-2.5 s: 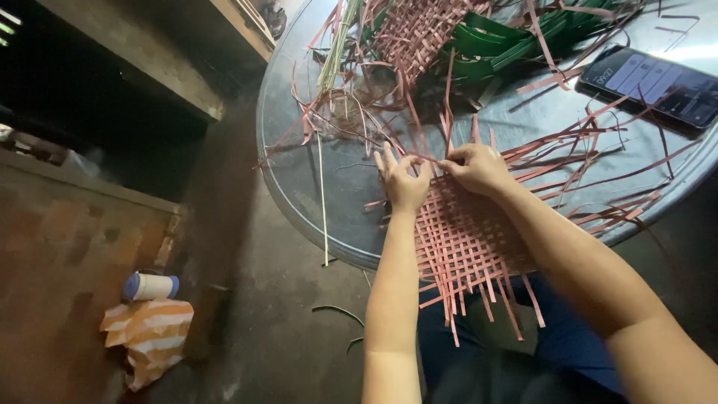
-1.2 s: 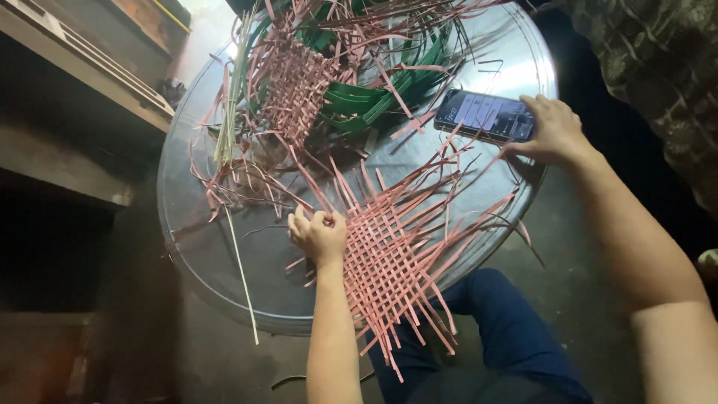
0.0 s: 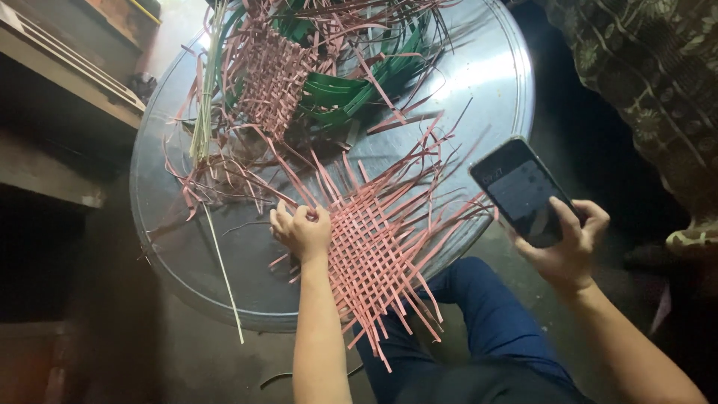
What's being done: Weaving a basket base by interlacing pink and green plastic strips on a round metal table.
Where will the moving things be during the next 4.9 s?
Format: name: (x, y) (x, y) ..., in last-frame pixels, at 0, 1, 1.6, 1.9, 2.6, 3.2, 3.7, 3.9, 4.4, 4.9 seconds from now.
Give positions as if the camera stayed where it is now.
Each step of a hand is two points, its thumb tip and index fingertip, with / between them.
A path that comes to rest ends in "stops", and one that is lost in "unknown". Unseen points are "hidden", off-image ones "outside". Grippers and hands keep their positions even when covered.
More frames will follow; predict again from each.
black smartphone: (523, 194) (503, 244) (500, 245) (500, 244) (534, 123) (471, 110) (463, 117) stops
right hand: (510, 226)/(554, 204) (506, 286)/(546, 249) (504, 286)/(543, 250) (504, 286)/(541, 249) (532, 162)/(570, 118) (470, 138)/(503, 88) (389, 175)/(379, 163) (313, 281)/(298, 284) (293, 270)/(265, 283) (320, 216)/(314, 209)

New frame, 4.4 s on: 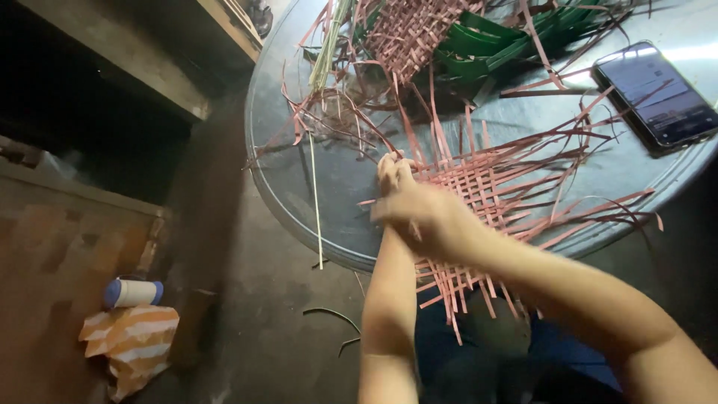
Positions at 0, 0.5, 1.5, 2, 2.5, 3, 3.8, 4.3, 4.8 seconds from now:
left hand: (417, 164)/(415, 170) (402, 163)/(411, 170) (395, 164)/(391, 158) (401, 167)/(407, 159) (400, 171)/(400, 164) (410, 176)/(409, 173) (409, 165)/(407, 163) (408, 174)/(406, 167) (407, 167)/(405, 160)
right hand: (397, 215)/(370, 219) (419, 173)/(415, 164) (420, 179)/(416, 178) (420, 169)/(414, 168) (430, 168)/(422, 163) (429, 169)/(425, 163) (426, 166)/(422, 161) (429, 164)/(424, 161) (418, 169)/(413, 160)

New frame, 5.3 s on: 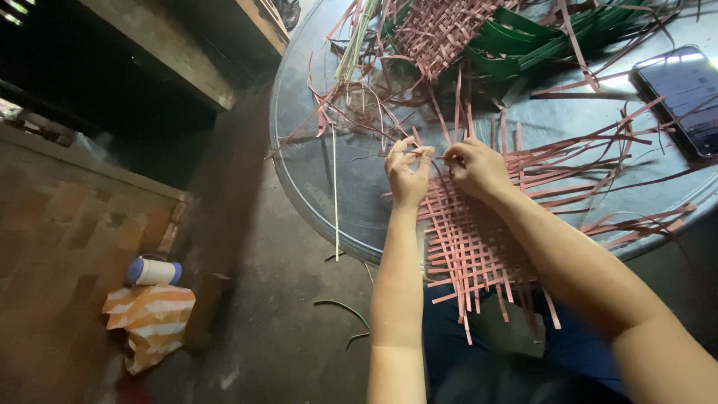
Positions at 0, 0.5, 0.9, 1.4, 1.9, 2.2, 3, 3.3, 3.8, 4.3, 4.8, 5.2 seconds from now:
left hand: (431, 152)/(428, 153) (396, 151)/(394, 151) (421, 160)/(417, 163) (428, 166)/(426, 166) (425, 169)/(432, 166) (427, 173)/(429, 167) (432, 171)/(427, 169) (433, 172)/(428, 168) (426, 174)/(427, 168) (428, 173)/(427, 169) (431, 176)/(428, 168) (429, 169)/(427, 168)
right hand: (448, 162)/(448, 161) (443, 167)/(443, 164) (448, 166)/(443, 163) (447, 163)/(444, 163) (448, 163)/(445, 161) (448, 167)/(443, 164) (483, 158)/(475, 153) (490, 161)/(473, 155) (446, 177)/(433, 151) (444, 169)/(443, 162) (445, 165)/(445, 168) (445, 169)/(445, 158)

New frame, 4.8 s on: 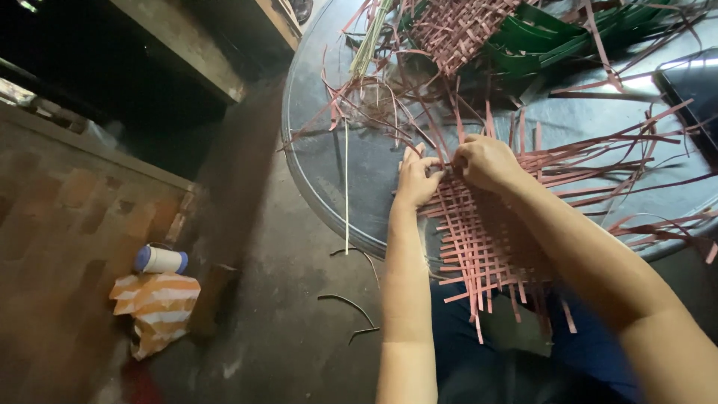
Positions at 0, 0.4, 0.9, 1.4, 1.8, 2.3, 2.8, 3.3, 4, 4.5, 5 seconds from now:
left hand: (444, 174)/(442, 165) (442, 166)/(441, 165) (434, 167)/(433, 167) (428, 168)/(425, 173) (427, 169)/(429, 167) (427, 163)/(426, 161) (432, 162)/(431, 162) (430, 161)/(429, 161) (474, 185)/(470, 168) (488, 195)/(479, 162) (487, 182)/(482, 169)
right hand: (460, 162)/(459, 165) (459, 166)/(460, 155) (438, 193)/(439, 162) (440, 186)/(442, 164) (445, 171)/(445, 167) (443, 169)/(442, 167) (446, 174)/(441, 173) (449, 167)/(441, 162) (484, 199)/(495, 165) (501, 183)/(500, 155) (502, 182)/(499, 162)

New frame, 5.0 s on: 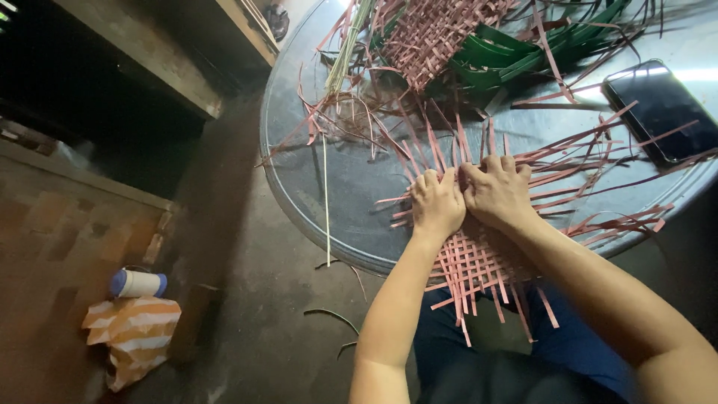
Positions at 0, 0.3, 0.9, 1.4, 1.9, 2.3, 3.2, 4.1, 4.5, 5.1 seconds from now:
left hand: (456, 190)/(451, 177) (456, 187)/(452, 182) (455, 189)/(452, 182) (462, 192)/(453, 179) (463, 191)/(454, 181) (454, 191)/(451, 184) (457, 191)/(451, 185) (464, 296)/(458, 274) (447, 300)/(450, 275) (447, 293)/(450, 273)
right hand: (470, 189)/(467, 171) (472, 189)/(467, 171) (495, 174)/(506, 146) (480, 191)/(497, 163) (479, 191)/(491, 157) (472, 191)/(478, 167) (473, 191)/(476, 172) (478, 185)/(481, 162) (483, 286)/(475, 266) (482, 285)/(473, 268)

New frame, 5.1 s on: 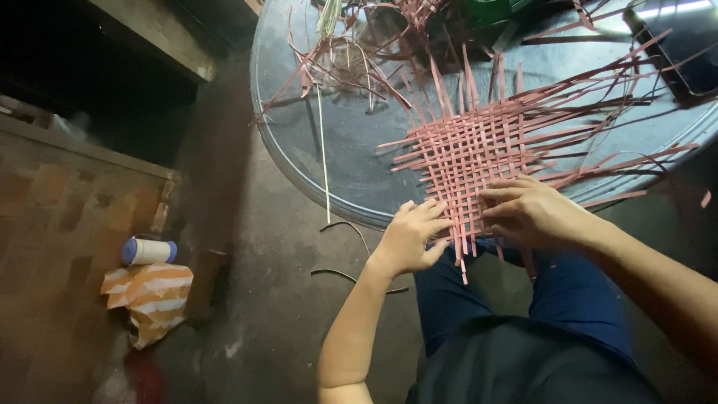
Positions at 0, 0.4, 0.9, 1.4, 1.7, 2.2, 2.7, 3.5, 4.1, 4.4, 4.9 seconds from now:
pink woven basket base: (473, 172) (473, 172) (472, 171) (471, 168) (471, 168) (473, 170) (472, 169) (473, 172) (435, 177) (437, 178) (446, 179)
left hand: (450, 244)/(453, 224) (451, 235)/(456, 226) (451, 231)/(454, 225) (446, 233)/(452, 223) (465, 230)/(463, 219) (468, 226)/(464, 219) (464, 227)/(468, 219) (457, 190)/(424, 164) (420, 192)/(401, 152) (412, 179)/(393, 147) (434, 151)/(418, 138)
right hand: (486, 234)/(477, 217) (489, 233)/(481, 218) (483, 234)/(479, 222) (485, 230)/(481, 219) (519, 199)/(509, 186) (525, 225)/(510, 209) (521, 225)/(510, 209) (490, 208)/(482, 182) (447, 151)/(444, 142) (466, 161)/(476, 156) (451, 126)/(439, 109)

